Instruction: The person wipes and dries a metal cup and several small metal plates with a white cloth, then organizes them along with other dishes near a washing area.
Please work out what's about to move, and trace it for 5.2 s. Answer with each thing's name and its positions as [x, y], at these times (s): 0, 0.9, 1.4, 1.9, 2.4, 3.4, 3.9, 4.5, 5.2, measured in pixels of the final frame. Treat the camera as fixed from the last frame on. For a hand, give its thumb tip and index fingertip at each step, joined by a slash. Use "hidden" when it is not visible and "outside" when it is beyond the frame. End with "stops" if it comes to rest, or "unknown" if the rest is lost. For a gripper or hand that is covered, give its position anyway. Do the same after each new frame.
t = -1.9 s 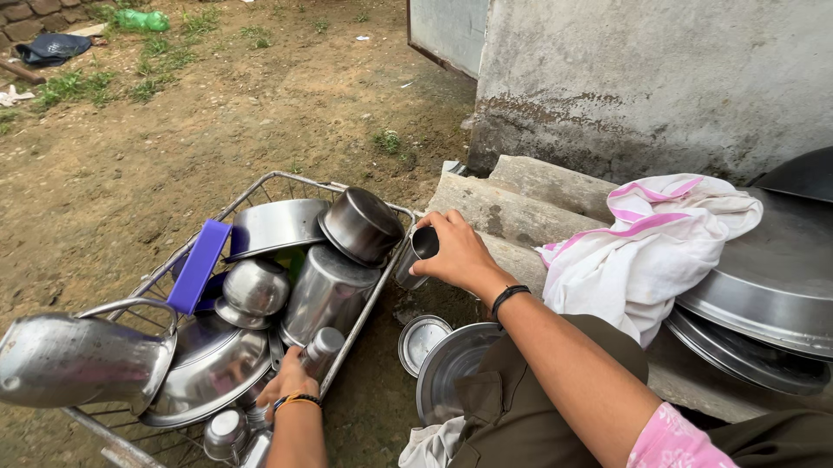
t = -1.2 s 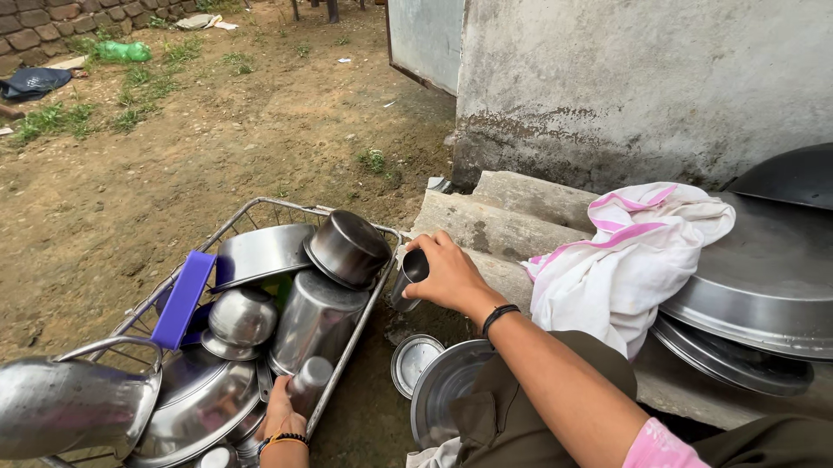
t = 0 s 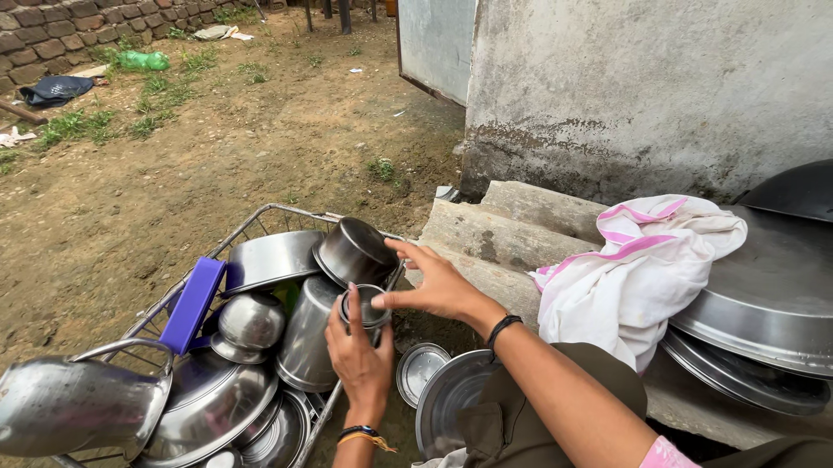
steel tumbler: [364, 312] [255, 399] [276, 402] [295, 405] hidden hidden hidden hidden hidden
steel cup: [362, 325] [271, 397] hidden hidden hidden hidden hidden hidden hidden
left hand: [386, 325]/[351, 288] [303, 395]/[298, 385] [300, 400]/[291, 396] [305, 403]/[282, 374] [368, 279]/[367, 270] [671, 228]/[677, 215] [658, 243]/[667, 230] [656, 244]/[666, 236] [708, 267]/[724, 257]
right hand: [380, 307]/[387, 241] [387, 287]/[399, 246] [388, 279]/[399, 241] [392, 283]/[402, 245] [423, 256]/[429, 223] [719, 218]/[732, 202] [809, 232]/[814, 232] outside outside

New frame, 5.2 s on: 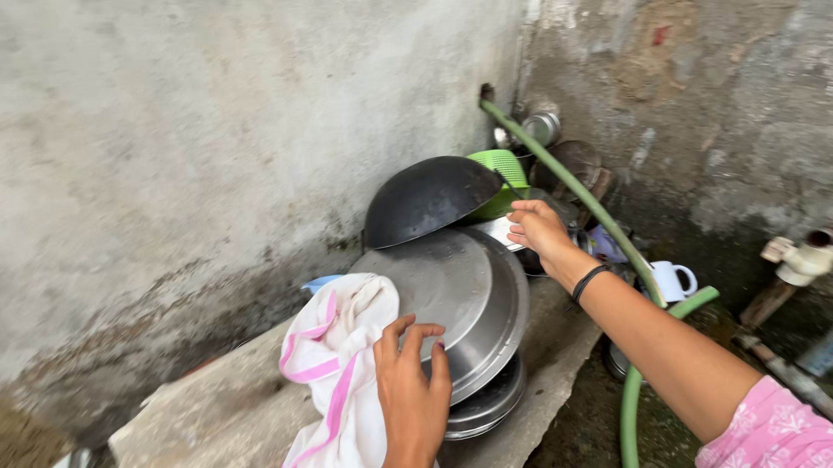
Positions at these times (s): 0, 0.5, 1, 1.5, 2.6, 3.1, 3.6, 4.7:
small straight-sided steel bowl: [540, 129] [540, 129] [540, 129] [540, 129] [540, 129] [522, 125] [519, 123] [512, 154]
left hand: [435, 351]/[436, 333] [458, 337]/[463, 325] [541, 243]/[536, 231] [534, 223]/[522, 202] [517, 212]/[514, 205] [517, 215]/[513, 206] [518, 218]/[514, 205] [524, 214]/[516, 203]
right hand: [514, 215]/[514, 207] [540, 217]/[540, 208] [556, 194]/[557, 183] [540, 193]/[540, 179] [527, 164]/[534, 150] [519, 149]/[527, 140] [513, 148]/[525, 122] [525, 159]/[522, 135]

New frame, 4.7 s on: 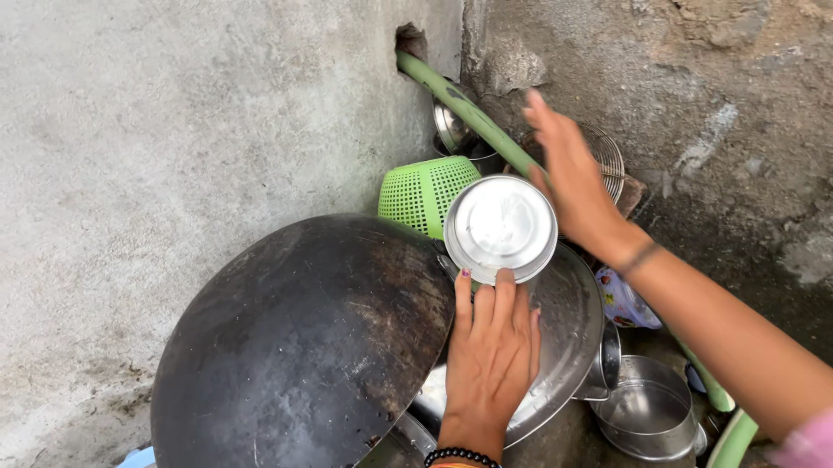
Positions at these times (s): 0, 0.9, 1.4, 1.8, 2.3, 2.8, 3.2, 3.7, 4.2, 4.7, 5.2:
small straight-sided steel bowl: [501, 229] [486, 227] [566, 309] outside outside outside hidden hidden hidden hidden hidden
fluted steel bowl: [454, 125] [461, 109] [468, 91] [11, 331] hidden outside outside outside stops
left hand: [536, 314]/[515, 282] [538, 318]/[508, 276] [569, 448]/[545, 408] outside unknown
right hand: [526, 179]/[517, 128] [469, 157]/[472, 148] [522, 165]/[496, 147] [190, 433]/[136, 405] unknown

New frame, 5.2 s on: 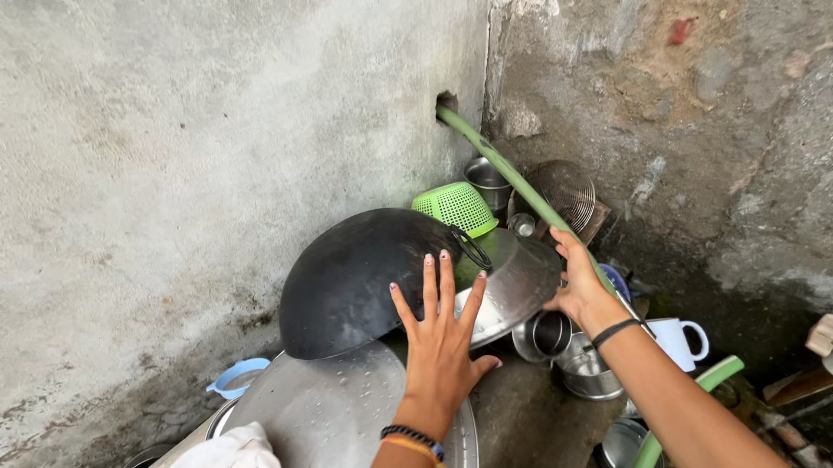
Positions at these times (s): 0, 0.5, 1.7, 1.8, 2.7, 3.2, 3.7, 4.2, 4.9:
stack of small steel dishes: hidden [545, 292] [566, 288] [577, 288] [352, 355] [545, 380] [534, 398] [554, 417] [554, 417]
white cloth with pink stripe: [232, 451] [232, 451] [232, 451] [232, 451] [232, 451] [232, 451] [232, 451] [232, 451] outside
wide steel basin: [505, 279] [503, 272] [507, 273] [508, 273] [508, 315] stops
left hand: [500, 366]/[485, 269] [473, 334]/[459, 252] [471, 330]/[451, 266] [471, 329]/[450, 265] outside/[223, 438] outside outside outside outside
right hand: [554, 230]/[557, 246] [576, 251]/[570, 250] [566, 316]/[583, 296] [584, 314]/[599, 299] [408, 373]/[424, 315] [569, 389]/[581, 321] [545, 385]/[542, 369] [486, 377]/[482, 320] outside

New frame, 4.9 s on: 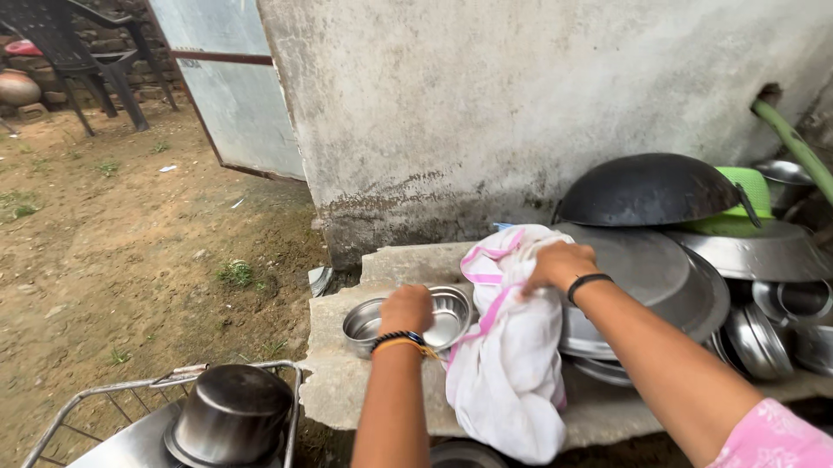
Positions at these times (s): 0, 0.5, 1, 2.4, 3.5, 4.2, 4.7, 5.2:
fluted steel bowl: [444, 317] [433, 315] [448, 272] [502, 171] [503, 169] [516, 143] [517, 138] [504, 153]
white cloth with pink stripe: [510, 338] [524, 298] [548, 295] [566, 286] [574, 275] [575, 272] [603, 250] [592, 255]
left hand: [419, 307]/[418, 304] [443, 335]/[443, 331] [445, 242]/[449, 245] [479, 144]/[508, 164] [457, 157]/[493, 162] [468, 127]/[518, 147] [517, 100]/[521, 162] [488, 111]/[500, 165]
right hand: [530, 294]/[548, 277] [551, 194]/[539, 203] [570, 175]/[563, 176] [570, 143]/[571, 137] [513, 200]/[504, 177] [513, 189]/[519, 154] [585, 122]/[589, 97] [595, 122]/[585, 97]

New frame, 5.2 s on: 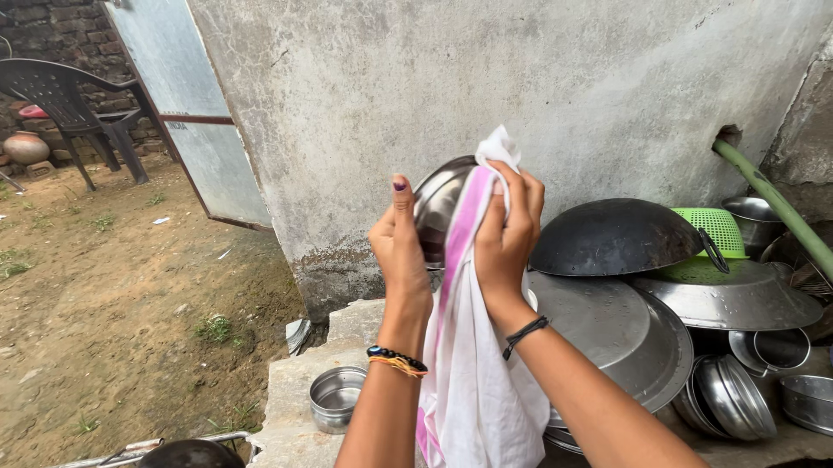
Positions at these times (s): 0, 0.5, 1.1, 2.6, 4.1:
fluted steel bowl: [446, 208] [447, 204] [486, 179] [471, 210] [463, 201]
white cloth with pink stripe: [479, 331] [476, 333] [474, 338] [490, 338] [488, 356]
left hand: [394, 182]/[415, 230] [393, 182]/[422, 215] [403, 176]/[424, 230] [435, 196]/[459, 188] [417, 188]/[426, 177]
right hand: [499, 189]/[491, 165] [504, 182]/[496, 163] [428, 234]/[427, 206] [518, 200]/[517, 174] [528, 183]/[500, 186]

